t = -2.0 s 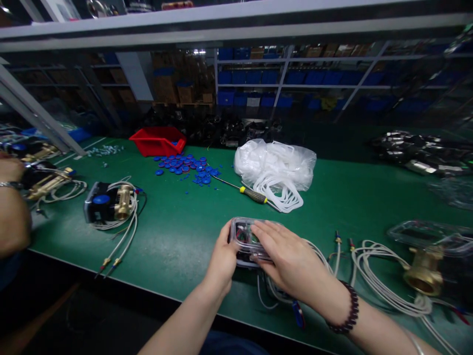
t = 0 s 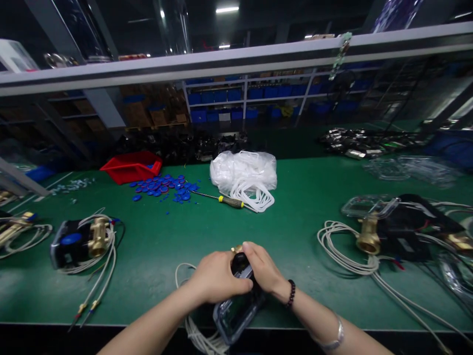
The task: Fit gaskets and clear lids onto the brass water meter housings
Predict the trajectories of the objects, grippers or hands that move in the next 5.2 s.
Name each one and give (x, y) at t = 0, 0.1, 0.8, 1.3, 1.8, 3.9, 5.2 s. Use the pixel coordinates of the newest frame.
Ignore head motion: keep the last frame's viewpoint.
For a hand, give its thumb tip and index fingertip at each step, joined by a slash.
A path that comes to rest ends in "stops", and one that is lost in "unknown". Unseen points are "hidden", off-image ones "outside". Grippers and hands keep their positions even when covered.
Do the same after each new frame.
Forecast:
brass water meter with black housing: (242, 283) (243, 283) (230, 297) (231, 299) (231, 295) (221, 254) (223, 269)
clear lid with circuit board: (236, 311) (237, 310) (231, 317) (234, 315) (235, 314) (205, 258) (206, 258)
steel hex key: hidden hidden hidden hidden hidden (247, 208) (287, 260)
left hand: (247, 281)/(238, 271) (247, 279)/(239, 272) (222, 298)/(218, 293) (220, 296)/(218, 288) (222, 292)/(222, 287) (168, 197)/(168, 192) (224, 292)/(226, 277)
right hand: (244, 241)/(238, 260) (245, 239)/(240, 260) (209, 268)/(220, 276) (207, 268)/(221, 273) (205, 266)/(219, 272) unknown

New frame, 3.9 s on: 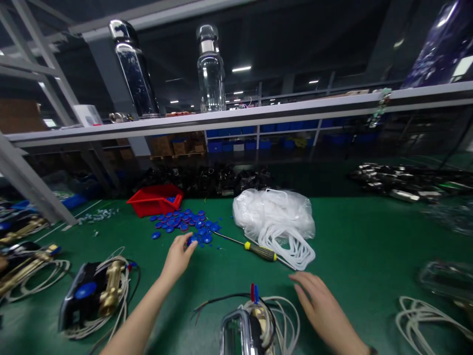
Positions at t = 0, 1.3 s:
brass water meter with black housing: (255, 333) outside
steel hex key: (285, 263) outside
left hand: (192, 238)/(191, 232) outside

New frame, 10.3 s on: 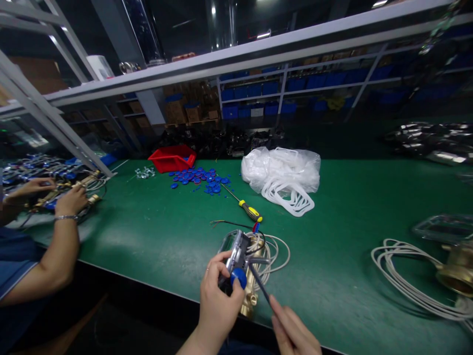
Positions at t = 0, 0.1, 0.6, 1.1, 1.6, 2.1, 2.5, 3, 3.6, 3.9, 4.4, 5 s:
clear lid with circuit board: (231, 255) (230, 255) (230, 256) (231, 256) (231, 255) (228, 256) (223, 253) (219, 251) (217, 247) (218, 249) (223, 250) (230, 250)
steel hex key: (260, 284) (249, 284) (266, 267) (325, 266) (298, 281) (233, 250) (241, 244) (234, 245) (230, 240) (242, 245) (242, 247) (248, 282)
left hand: (229, 278)/(228, 281) (229, 277)/(229, 282) (228, 279)/(232, 274) (228, 292)/(230, 281) (227, 290)/(229, 279) (226, 287)/(229, 275) (227, 283)/(231, 276) (227, 284)/(231, 277) (227, 285)/(231, 277) (234, 277)/(234, 276) (231, 278)/(237, 281) (228, 278)/(229, 284)
right hand: (269, 319)/(262, 296) (267, 317)/(257, 293) (266, 296)/(260, 280) (307, 289)/(312, 290) (302, 304)/(304, 310) (239, 276)/(237, 283) (236, 272)/(243, 273) (239, 271)/(240, 282) (234, 273)/(238, 277) (236, 270)/(245, 278) (257, 270)/(244, 272) (271, 316)/(259, 293)

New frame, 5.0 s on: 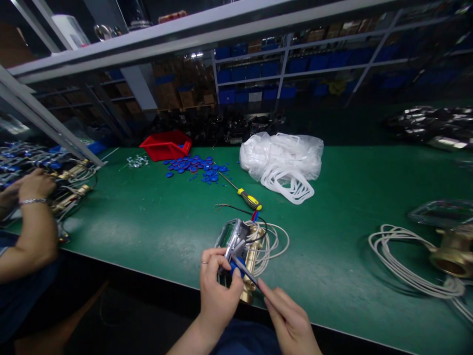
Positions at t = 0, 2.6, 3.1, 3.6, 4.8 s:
brass water meter with black housing: (245, 256) hidden (125, 218) stops
clear lid with circuit board: (230, 243) hidden (101, 220) stops
round blue cap: (237, 266) hidden (116, 218) stops
steel hex key: (251, 276) (312, 200) stops
brass water meter with black housing: (458, 253) (386, 257) (278, 246) (255, 222) (251, 216)
white rectangular gasket: hidden hidden hidden (285, 190) (267, 306)
right hand: (270, 303)/(259, 282) (379, 256)/(369, 240) (289, 268)/(270, 251) (284, 193)/(287, 192) (299, 313)/(297, 295)

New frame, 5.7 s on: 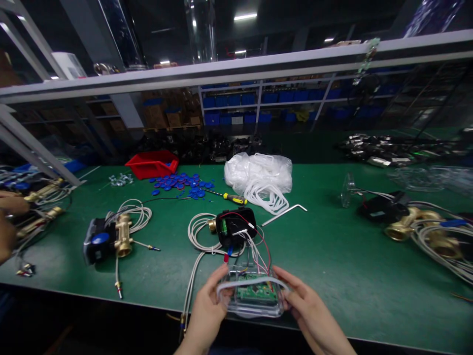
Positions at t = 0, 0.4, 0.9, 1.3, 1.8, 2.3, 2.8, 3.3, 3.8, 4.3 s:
brass water meter with black housing: (235, 227) (235, 227) (235, 227) (235, 227) (236, 228) (238, 248) stops
white rectangular gasket: (252, 290) (249, 268) (239, 230) (237, 228) (237, 229) (238, 249) stops
left hand: (232, 291)/(226, 269) (230, 265)/(237, 267) (218, 220)/(222, 218) (218, 217)/(222, 217) (220, 216)/(221, 217) (227, 233)/(226, 229) (219, 253)/(217, 232) (233, 267)/(214, 230) (214, 287)/(208, 250) (229, 301)/(229, 309)
right hand: (281, 287)/(273, 270) (266, 252)/(261, 252) (253, 216)/(248, 212) (249, 210)/(246, 210) (247, 209)/(246, 208) (249, 232)/(250, 233) (256, 252)/(252, 228) (248, 264)/(254, 227) (271, 268)/(266, 237) (300, 295)/(288, 273)

